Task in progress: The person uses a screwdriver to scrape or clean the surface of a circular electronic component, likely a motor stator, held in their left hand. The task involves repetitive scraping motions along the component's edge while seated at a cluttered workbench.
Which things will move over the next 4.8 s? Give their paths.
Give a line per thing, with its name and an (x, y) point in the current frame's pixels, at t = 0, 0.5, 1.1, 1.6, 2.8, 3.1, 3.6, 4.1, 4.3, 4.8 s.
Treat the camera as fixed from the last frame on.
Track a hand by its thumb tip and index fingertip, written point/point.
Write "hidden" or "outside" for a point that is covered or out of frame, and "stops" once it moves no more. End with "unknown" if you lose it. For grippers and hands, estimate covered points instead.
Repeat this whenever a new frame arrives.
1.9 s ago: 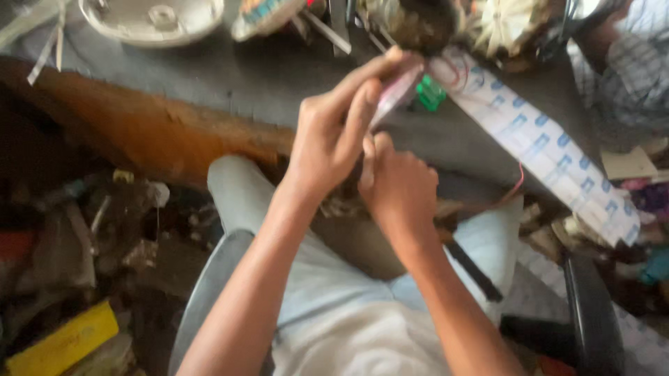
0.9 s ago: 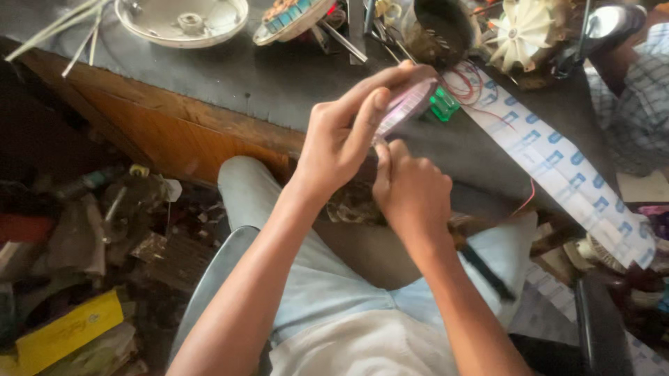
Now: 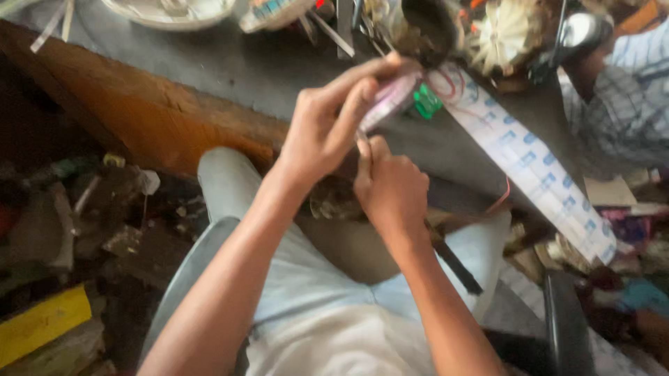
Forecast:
pink-edged metal rotor ring: (389, 98) (389, 94) (388, 90) (384, 90) (376, 98) (380, 94) (366, 115) (354, 92) (352, 97) (353, 105)
long black-handled scraping tool: (439, 245) (440, 224) (445, 221) (449, 227) (420, 254) (397, 260) hidden hidden hidden (316, 214)
left hand: (373, 81)/(391, 57) (371, 87)/(388, 62) (369, 83)/(386, 65) (367, 76)/(386, 52) (363, 82)/(375, 64) (369, 90)/(380, 71) (363, 126)/(357, 97) (334, 80)/(341, 89) (335, 87)/(342, 93) (338, 94)/(346, 83)
right hand: (362, 140)/(371, 145) (357, 136)/(368, 140) (359, 132)/(368, 133) (357, 138)/(366, 136) (343, 194)/(352, 203) (321, 229)/(325, 228) (314, 247)/(316, 227) (311, 273)/(312, 255) (309, 259)/(309, 246) (325, 230)/(326, 224)

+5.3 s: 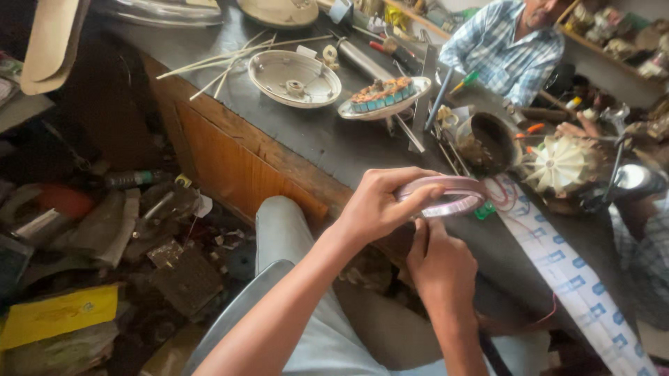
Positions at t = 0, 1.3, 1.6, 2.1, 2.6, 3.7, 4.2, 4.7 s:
long black-handled scraping tool: (481, 330) (482, 335) (481, 334) (477, 343) (484, 338) (485, 335) (490, 332) (483, 338)

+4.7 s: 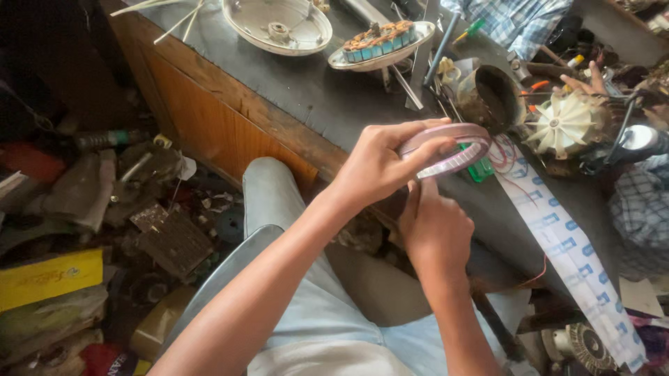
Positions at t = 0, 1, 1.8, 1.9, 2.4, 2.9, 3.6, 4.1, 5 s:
pink-edged metal rotor ring: (444, 149) (440, 168) (472, 196) (476, 190) (480, 176) (486, 178) (492, 174) stops
long black-handled scraping tool: (477, 292) (416, 243) (502, 318) (494, 320) (494, 307) (501, 301) (497, 310) (495, 300) (501, 308)
left hand: (443, 144)/(446, 120) (439, 176)/(445, 140) (467, 204)/(463, 181) (471, 200)/(472, 172) (478, 189)/(477, 152) (479, 185)/(481, 160) (482, 179)/(489, 152) (498, 177)/(497, 153) (487, 178)/(498, 153)
right hand: (414, 186)/(422, 192) (416, 251)/(413, 262) (443, 215)/(444, 218) (440, 215)/(441, 218) (442, 205)/(445, 219) (442, 201)/(450, 210) (445, 203)/(448, 206) (441, 200)/(449, 203) (446, 199)/(453, 197)

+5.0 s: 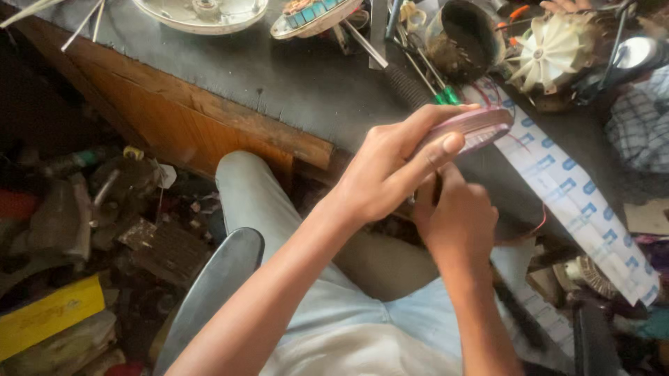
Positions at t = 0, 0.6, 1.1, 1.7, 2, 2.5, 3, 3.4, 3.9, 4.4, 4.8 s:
pink-edged metal rotor ring: (466, 129) (468, 132) (464, 130) (458, 133) (457, 135) (457, 136) (456, 131) (459, 130) (450, 132) (457, 129) (461, 128)
long black-handled scraping tool: (497, 280) (496, 287) (495, 270) (509, 265) (500, 261) (506, 269) (501, 267) (494, 252) (497, 283) (490, 259) (486, 256)
left hand: (455, 140)/(469, 105) (456, 140)/(466, 104) (446, 146)/(463, 104) (446, 136)/(456, 103) (440, 139)/(454, 102) (440, 142)/(448, 101) (442, 138)/(450, 98) (435, 139)/(444, 104) (440, 131)/(439, 100) (439, 138)/(442, 100) (449, 141)/(450, 100)
right hand: (423, 166)/(432, 161) (421, 173)/(429, 164) (420, 169)/(430, 170) (423, 176)/(429, 176) (418, 169)/(426, 175) (421, 168)/(431, 174) (417, 166)/(426, 168) (415, 167)/(427, 169) (416, 180)/(427, 192) (414, 171)/(423, 177) (417, 173)/(424, 171)

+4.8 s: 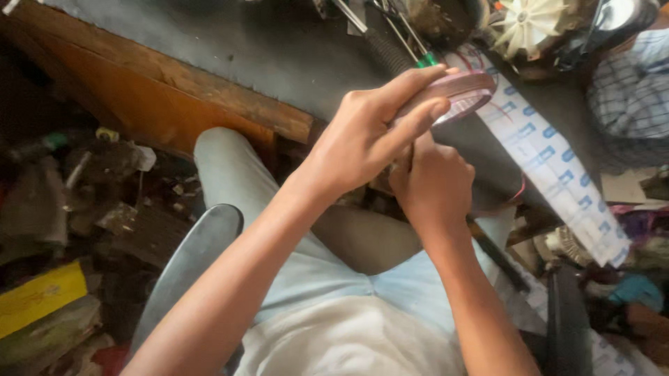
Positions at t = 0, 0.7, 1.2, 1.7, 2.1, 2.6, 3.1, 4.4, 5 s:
pink-edged metal rotor ring: (450, 97) (451, 99) (447, 101) (430, 105) (399, 112) (390, 91) (379, 87) (419, 102) (413, 99)
long black-handled scraping tool: (476, 230) (479, 250) (477, 243) (419, 290) (382, 277) (347, 264) (320, 254) (393, 185) (485, 241)
left hand: (437, 111)/(439, 68) (431, 114)/(433, 66) (427, 119)/(426, 76) (407, 119)/(409, 83) (377, 118)/(373, 103) (375, 86)/(361, 85) (353, 88)/(344, 59) (480, 80)/(501, 71) (480, 63)/(490, 62)
right hand: (406, 149)/(413, 147) (408, 149)/(417, 151) (405, 153)/(415, 142) (349, 237)/(353, 238) (325, 261)/(328, 249) (311, 259)/(313, 253) (324, 260)/(324, 262) (401, 194)/(404, 197) (394, 130)/(403, 135)

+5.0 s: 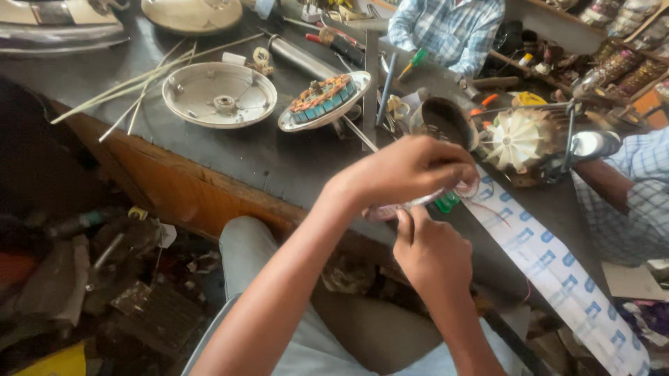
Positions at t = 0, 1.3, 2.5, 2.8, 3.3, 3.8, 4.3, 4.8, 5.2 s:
pink-edged metal rotor ring: (416, 196) (410, 195) (397, 208) (401, 214) (403, 202) (414, 206) (412, 192) stops
long black-handled scraping tool: (487, 315) (486, 318) (417, 285) (395, 302) (411, 287) (495, 332) (486, 312) (486, 311) (479, 304)
left hand: (464, 176)/(473, 171) (459, 167)/(472, 161) (421, 231)/(455, 216) (397, 242)/(436, 231) (395, 206)/(429, 195) (468, 211)/(485, 198) (458, 165)/(470, 159) (457, 156)/(466, 158) (459, 171)/(473, 164)
right hand: (402, 216)/(410, 218) (406, 220)/(415, 228) (419, 300)/(427, 288) (395, 309)/(397, 295) (410, 299)/(419, 276) (412, 234)/(409, 209) (410, 230)/(404, 201) (409, 230)/(403, 201) (406, 226)/(402, 199)

